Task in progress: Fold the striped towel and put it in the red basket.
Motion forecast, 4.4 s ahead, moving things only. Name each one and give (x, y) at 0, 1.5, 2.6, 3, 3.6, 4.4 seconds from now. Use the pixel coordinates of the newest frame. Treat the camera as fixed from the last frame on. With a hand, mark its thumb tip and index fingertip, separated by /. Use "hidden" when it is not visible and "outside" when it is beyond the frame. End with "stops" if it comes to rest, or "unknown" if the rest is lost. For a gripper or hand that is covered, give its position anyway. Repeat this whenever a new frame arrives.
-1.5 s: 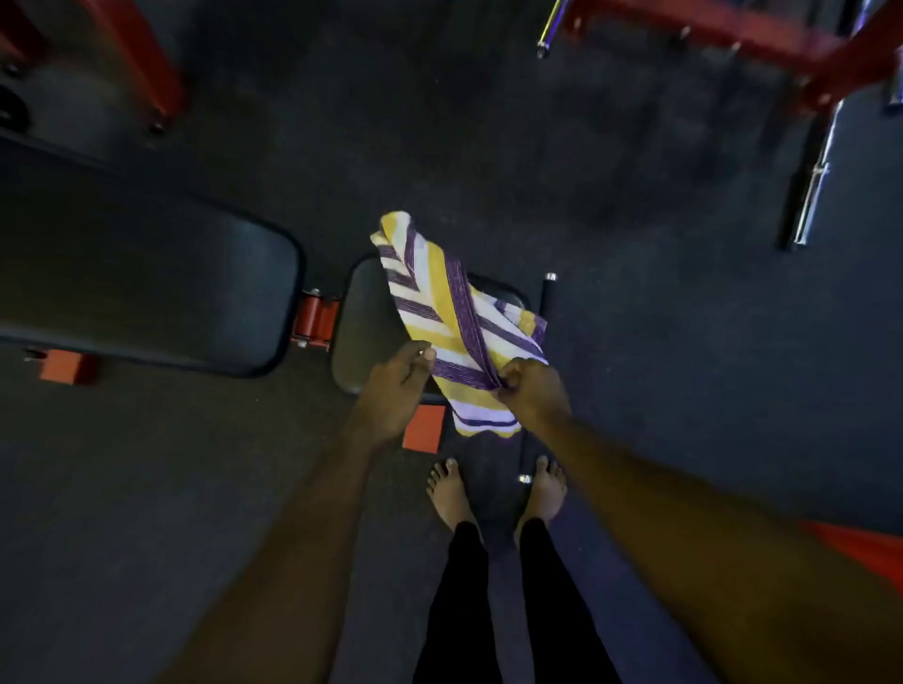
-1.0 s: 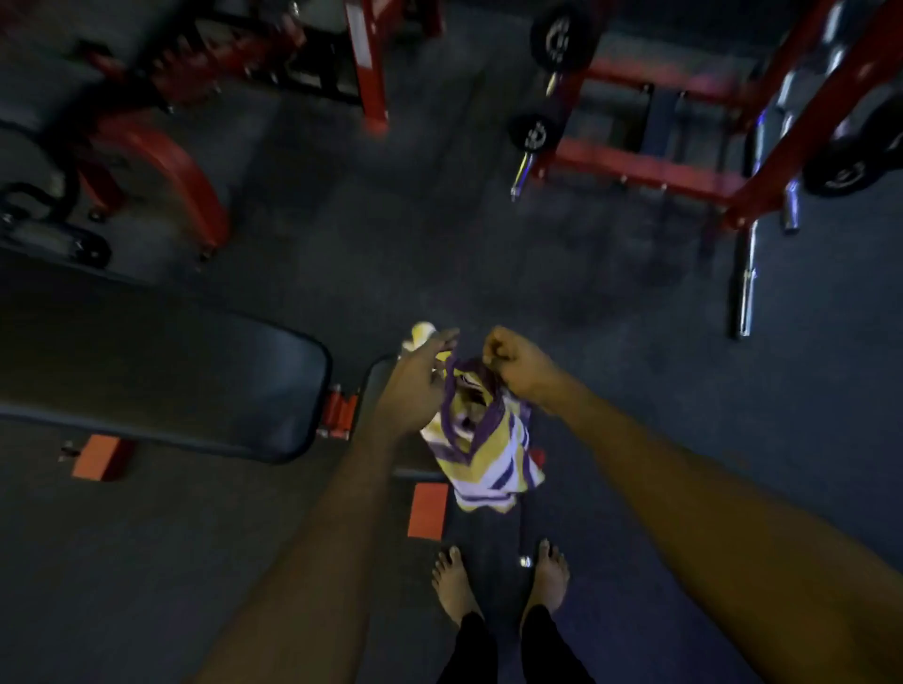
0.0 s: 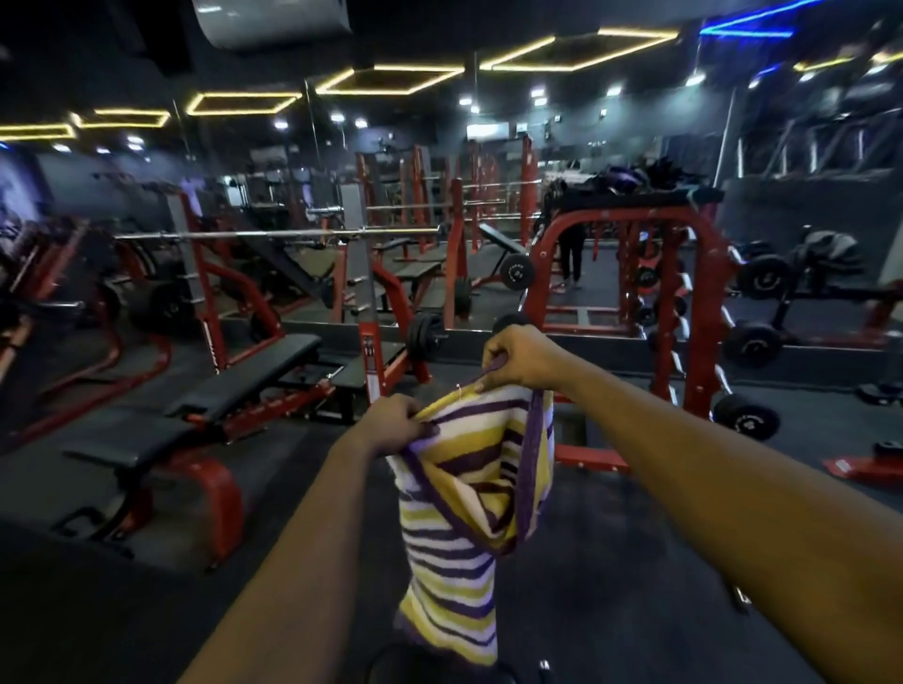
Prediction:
purple, yellow and white striped towel: (466, 501) (400, 514) (481, 504) (441, 501) (435, 510) (428, 521)
left hand: (441, 432)/(427, 432) (370, 428)/(321, 428) (428, 410)/(425, 396) (424, 363)/(414, 363) (414, 375)/(383, 363) (391, 367)/(380, 368)
right hand: (477, 389)/(490, 376) (621, 407)/(621, 410) (444, 396)/(442, 397) (435, 396)/(439, 395) (431, 409)/(444, 395) (392, 399)/(397, 389)

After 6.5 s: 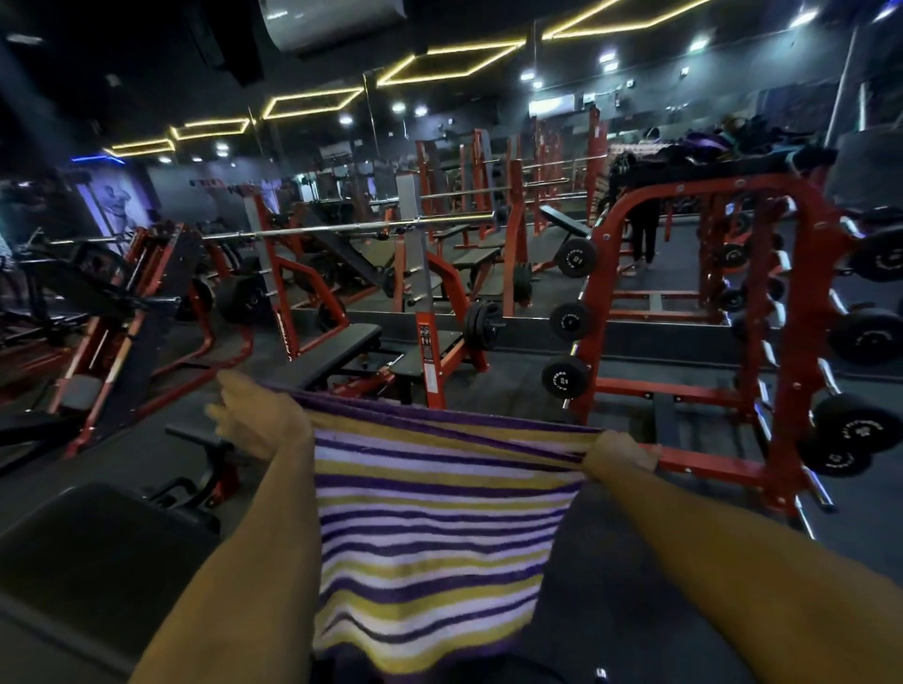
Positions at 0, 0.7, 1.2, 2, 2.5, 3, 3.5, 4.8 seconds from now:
purple, yellow and white striped towel: (437, 522) (447, 501) (489, 543) (469, 525) (478, 533) (470, 539) (465, 520) (461, 534)
right hand: (596, 463)/(594, 467) (628, 377)/(633, 393) (577, 378)/(587, 369) (446, 404)/(453, 379) (460, 389)/(460, 375) (459, 416)/(464, 374) (526, 398)/(518, 389) (533, 458)/(518, 462)

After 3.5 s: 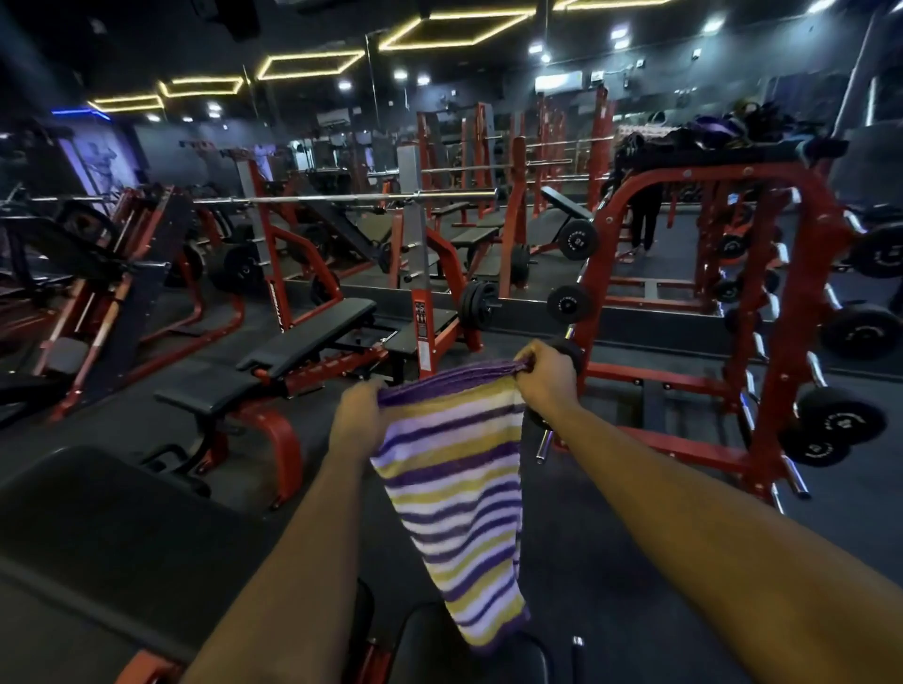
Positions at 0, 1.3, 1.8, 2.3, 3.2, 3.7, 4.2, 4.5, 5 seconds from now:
purple, yellow and white striped towel: (459, 494) (453, 507) (473, 657) (464, 670) (469, 620) (615, 548) outside outside outside
left hand: (389, 408)/(390, 404) (373, 455)/(378, 464) unknown
right hand: (523, 377)/(516, 367) (527, 436)/(513, 439) (557, 644)/(553, 653) (516, 617)/(511, 624) (503, 593)/(515, 581) (677, 535)/(691, 519) outside unknown

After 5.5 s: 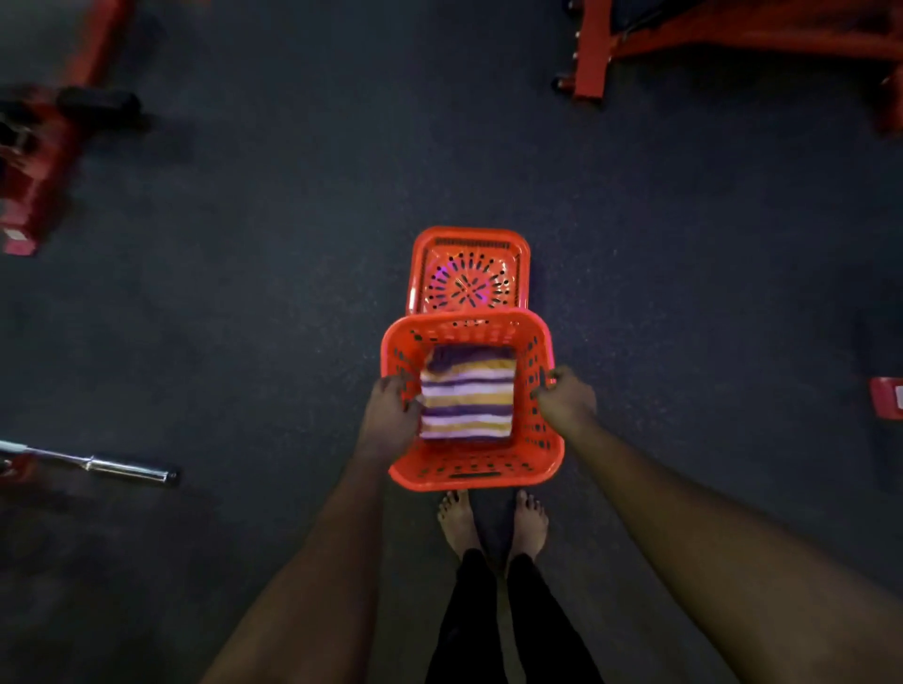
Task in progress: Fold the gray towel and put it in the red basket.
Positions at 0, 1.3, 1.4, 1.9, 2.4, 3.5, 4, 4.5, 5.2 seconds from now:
left hand: (415, 404)/(409, 383) outside outside outside outside outside outside outside outside
right hand: (534, 386)/(544, 379) outside outside outside outside outside outside outside outside

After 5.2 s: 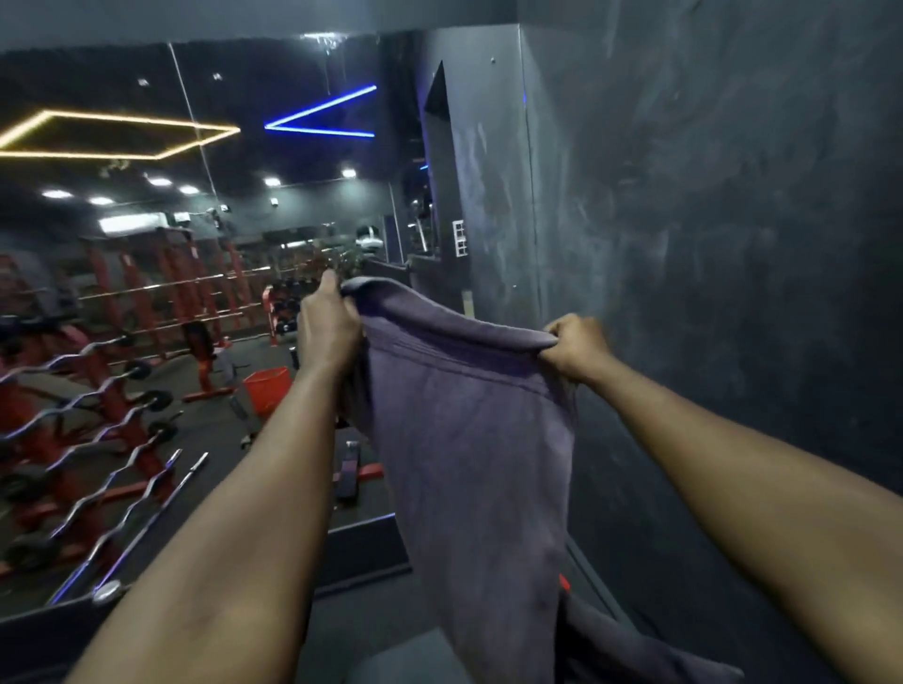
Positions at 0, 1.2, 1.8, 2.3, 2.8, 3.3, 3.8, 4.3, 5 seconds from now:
gray towel: (473, 472) (413, 447) (450, 663) (450, 668) (436, 668) outside outside (429, 653) (367, 658)
left hand: (337, 298)/(340, 290) (294, 369)/(294, 370) outside (344, 609)/(334, 623) (363, 628)/(365, 632) (387, 642)/(377, 657) (375, 616)/(372, 619) (389, 571)/(388, 567) (310, 485)/(331, 488)
right hand: (542, 358)/(547, 358) (523, 356)/(511, 347) (560, 600)/(545, 626) (518, 567)/(517, 567) (495, 585)/(493, 588) (484, 617)/(485, 624) (483, 605)/(480, 600) (514, 621)/(526, 617) (345, 599)/(365, 560)

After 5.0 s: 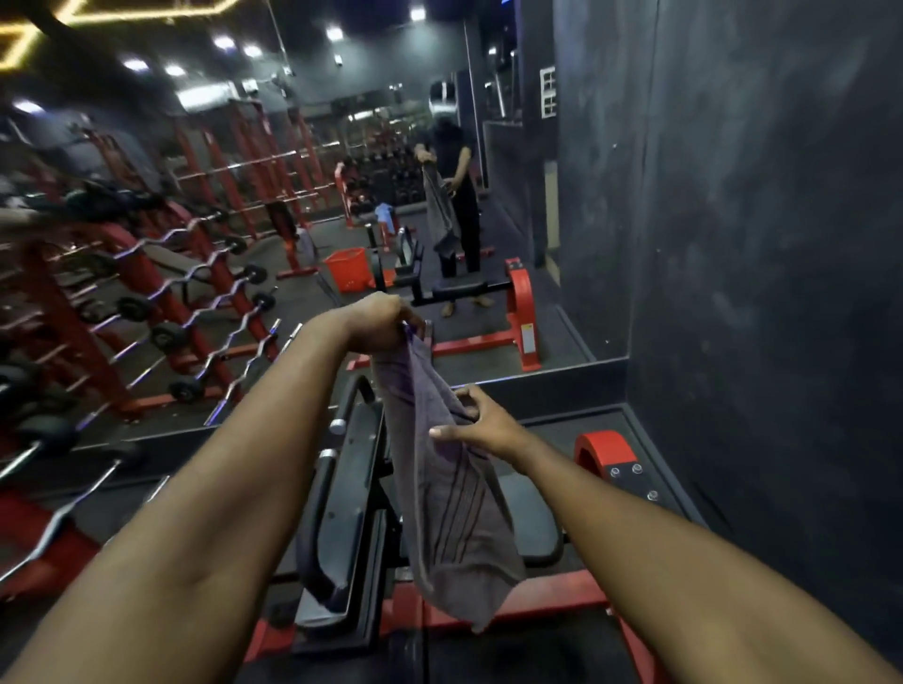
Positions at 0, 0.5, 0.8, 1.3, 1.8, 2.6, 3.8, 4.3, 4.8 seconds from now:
gray towel: (449, 487) (376, 466) (368, 448) (374, 452) (371, 432) (378, 479) (364, 453) (337, 430) (394, 479)
left hand: (396, 339)/(416, 344) (326, 317)/(355, 325) (303, 310)/(329, 320) (281, 290)/(311, 287) (291, 295)/(319, 290) (279, 319)/(298, 326) (322, 302)/(320, 286) (295, 286)/(306, 279) (283, 371)/(275, 374)
right hand: (431, 438)/(447, 410) (377, 457)/(387, 420) (419, 456)/(411, 448) (439, 460)/(444, 461) (491, 436)/(508, 421) (423, 464)/(452, 455) (399, 509)/(418, 485) (370, 491)/(374, 492) (536, 407)/(523, 398)

